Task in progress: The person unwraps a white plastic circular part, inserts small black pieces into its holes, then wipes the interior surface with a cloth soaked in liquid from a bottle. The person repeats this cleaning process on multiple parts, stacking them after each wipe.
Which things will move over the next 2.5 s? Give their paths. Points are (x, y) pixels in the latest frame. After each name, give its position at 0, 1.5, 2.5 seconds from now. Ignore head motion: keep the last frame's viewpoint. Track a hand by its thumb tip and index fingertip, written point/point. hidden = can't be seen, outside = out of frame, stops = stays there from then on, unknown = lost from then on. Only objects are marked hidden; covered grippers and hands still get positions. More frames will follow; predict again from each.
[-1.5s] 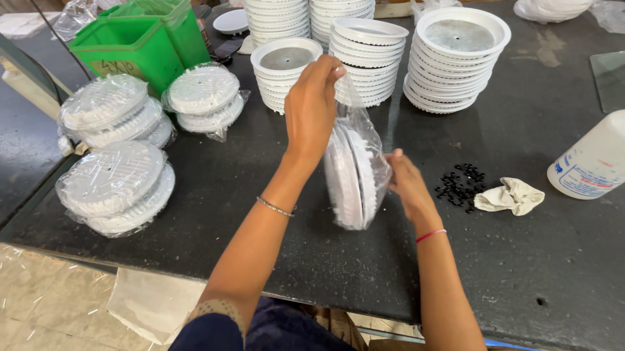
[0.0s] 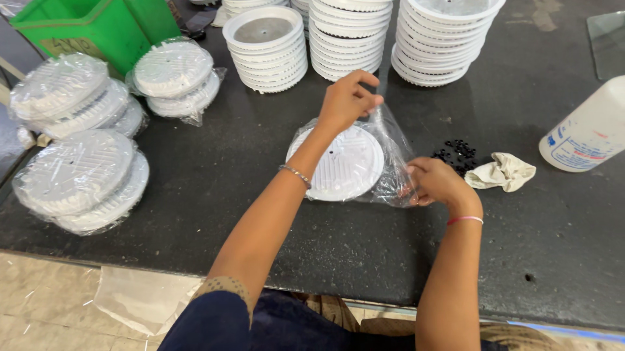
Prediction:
white round plastic housing: (335, 159) (362, 150) (387, 146)
clear plastic bag: (381, 161) (271, 176) hidden
left hand: (380, 94)/(375, 82) (217, 145)/(217, 138) (140, 276)/(131, 286)
right hand: (409, 168)/(402, 169) (410, 133)/(408, 146) (427, 145)/(411, 146)

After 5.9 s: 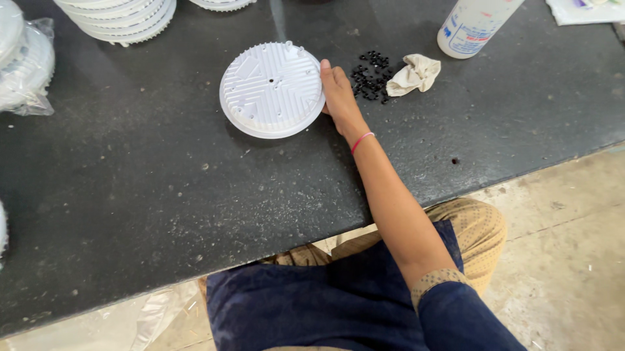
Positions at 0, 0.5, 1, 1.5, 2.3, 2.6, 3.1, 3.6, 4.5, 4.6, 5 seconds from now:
white round plastic housing: (272, 89) (272, 89) (275, 87) (277, 87) (268, 92) (263, 97) (260, 108) (253, 103) stops
right hand: (326, 62)/(319, 79) (325, 63)/(320, 81) (329, 59)/(321, 75) (332, 62)/(327, 79) (329, 75)/(323, 84) (321, 86)/(318, 88) (322, 93)/(318, 103) (314, 73)/(302, 72) (354, 89)/(358, 84) (350, 88)/(354, 82) (360, 84)/(362, 75)

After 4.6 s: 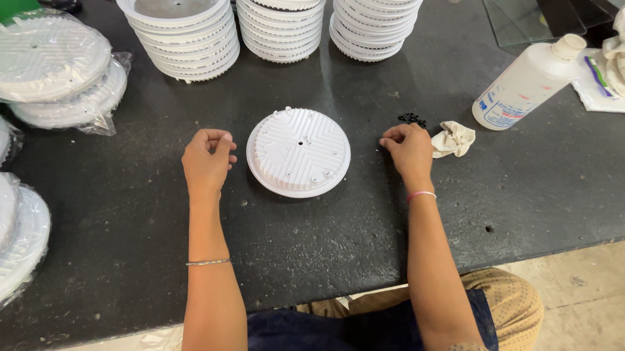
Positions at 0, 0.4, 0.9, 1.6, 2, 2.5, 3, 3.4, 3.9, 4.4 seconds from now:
small black plug: hidden hidden hidden hidden (360, 119) (313, 135) (313, 136) (313, 135) hidden hidden
left hand: (227, 136)/(228, 136) (226, 135)/(227, 135) (232, 133)/(233, 133) (230, 133)/(231, 134) (235, 131)/(236, 131) (238, 130)/(238, 130) (240, 128)/(241, 130) (239, 128)/(240, 129) (255, 134)/(253, 135) (259, 136)/(260, 137)
right hand: (384, 143)/(388, 138) (394, 141)/(396, 132) (387, 144)/(388, 134) (390, 145)/(391, 132) (360, 129)/(361, 116) (316, 140)/(311, 129) (316, 142)/(310, 132) (317, 126)/(317, 99) (317, 140)/(311, 94) (317, 142)/(306, 95)

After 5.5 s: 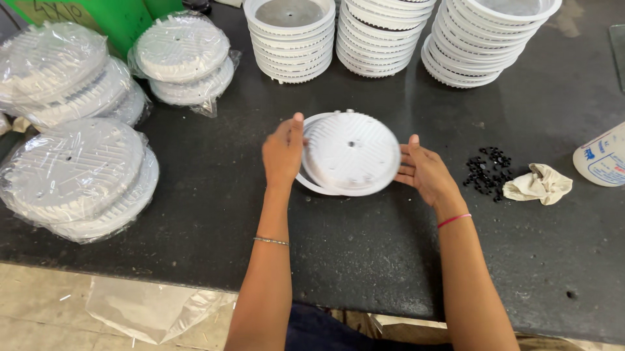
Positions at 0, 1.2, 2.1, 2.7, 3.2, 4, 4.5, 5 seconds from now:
white round plastic housing: (352, 152) (381, 141) (376, 147) (377, 147) (378, 148) (423, 121) (423, 119) (399, 116)
white round plastic housing: (307, 175) (307, 175) (307, 175) (307, 175) (307, 175) (333, 154) (294, 125) (294, 125)
left hand: (300, 119)/(299, 124) (298, 116)/(325, 100) (291, 124)/(335, 119) (293, 124)/(336, 120) (292, 123)/(339, 118) (368, 153)/(391, 167) (337, 135)/(346, 135) (368, 145)/(378, 140)
right hand: (416, 136)/(395, 148) (489, 130)/(440, 106) (475, 128)/(423, 107) (474, 128)/(424, 108) (475, 128)/(424, 108) (496, 131)/(458, 109) (494, 133)/(459, 112) (463, 133)/(431, 114)

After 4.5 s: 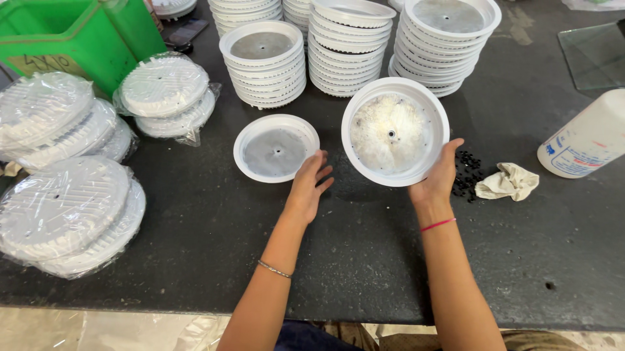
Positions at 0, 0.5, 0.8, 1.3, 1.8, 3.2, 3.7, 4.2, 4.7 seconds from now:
white round plastic housing: (394, 132) (370, 131) (370, 132) (367, 165) (363, 178) (354, 184) stops
small white cloth: (508, 182) (508, 182) (508, 182) (508, 182) (508, 182) outside hidden hidden hidden
white plastic bottle: (585, 137) (585, 137) (585, 137) (585, 137) (585, 137) (596, 134) (596, 145) outside (611, 140)
left hand: (317, 153)/(327, 152) (345, 160)/(355, 154) (330, 153)/(345, 151) (307, 148)/(331, 147) (307, 152)/(334, 153) (301, 156)/(327, 158) (302, 155)/(327, 158) (303, 154)/(328, 156) (300, 155)/(330, 154)
right hand: (461, 138)/(428, 122) (432, 141)/(402, 126) (450, 138)/(405, 125) (436, 131)/(396, 132) (461, 146)/(464, 141) outside (620, 80)/outside outside outside

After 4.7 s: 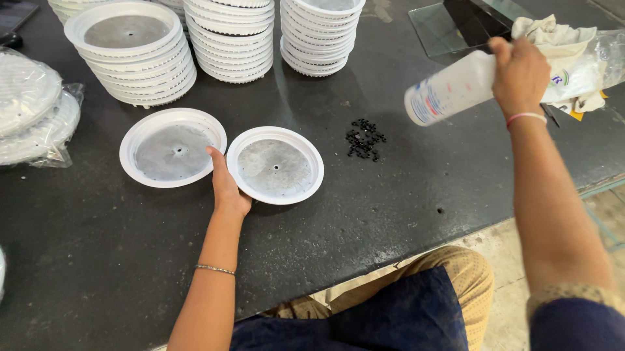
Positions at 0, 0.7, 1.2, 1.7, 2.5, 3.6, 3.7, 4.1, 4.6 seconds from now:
white round plastic housing: (274, 166) (287, 160) (291, 161) stops
small white cloth: hidden (343, 123) (325, 117) (316, 117) (310, 112) (299, 109) (319, 119) (316, 118) (302, 105)
white plastic bottle: (454, 89) (442, 101) stops
left hand: (208, 150)/(240, 144) (272, 162)/(251, 128) (274, 161)/(263, 124) (288, 160)/(280, 125) stops
right hand: (492, 36)/(505, 52) (348, 110)/(335, 115) (327, 120)/(329, 107) (320, 111)/(321, 99) (312, 107)/(319, 102) (308, 119)/(306, 108) (324, 110)/(323, 104) (319, 108)/(323, 106) (306, 111)/(311, 103)

